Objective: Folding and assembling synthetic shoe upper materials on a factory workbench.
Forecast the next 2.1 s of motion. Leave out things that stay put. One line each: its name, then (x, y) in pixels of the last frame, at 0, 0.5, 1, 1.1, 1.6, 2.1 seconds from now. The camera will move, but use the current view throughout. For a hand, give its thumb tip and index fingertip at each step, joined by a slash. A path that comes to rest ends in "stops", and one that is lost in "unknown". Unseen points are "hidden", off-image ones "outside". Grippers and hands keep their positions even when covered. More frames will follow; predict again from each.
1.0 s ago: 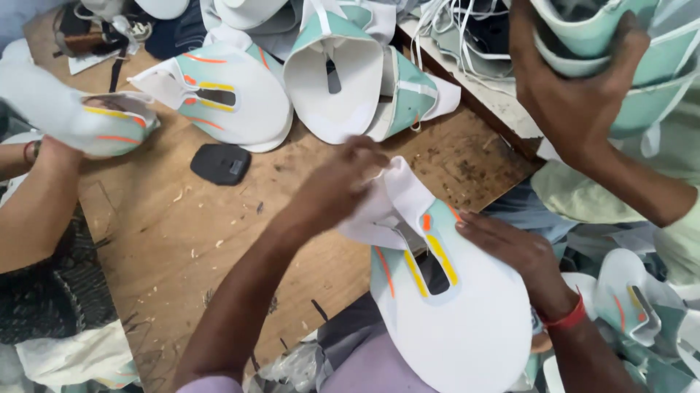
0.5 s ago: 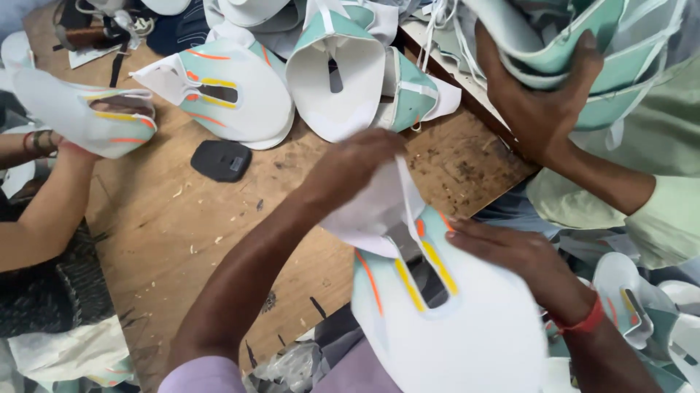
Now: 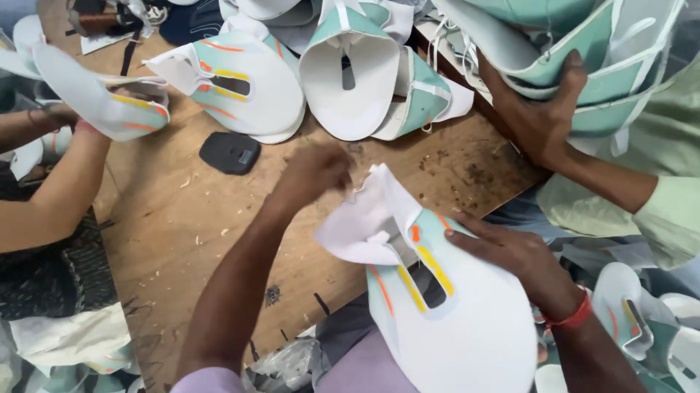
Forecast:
white and mint shoe upper with orange and yellow stripes: (435, 286) (404, 244) (397, 220) (401, 222) (374, 220) (411, 183)
left hand: (345, 160)/(346, 157) (327, 215)/(366, 204) (374, 236)/(391, 209) (369, 234)/(391, 211) (303, 198)/(330, 181) (407, 291)/(420, 278)
right hand: (479, 258)/(458, 224) (452, 243)/(442, 215) (421, 192)/(422, 184) (424, 186)/(422, 184) (448, 204)/(449, 183) (459, 204)/(448, 177)

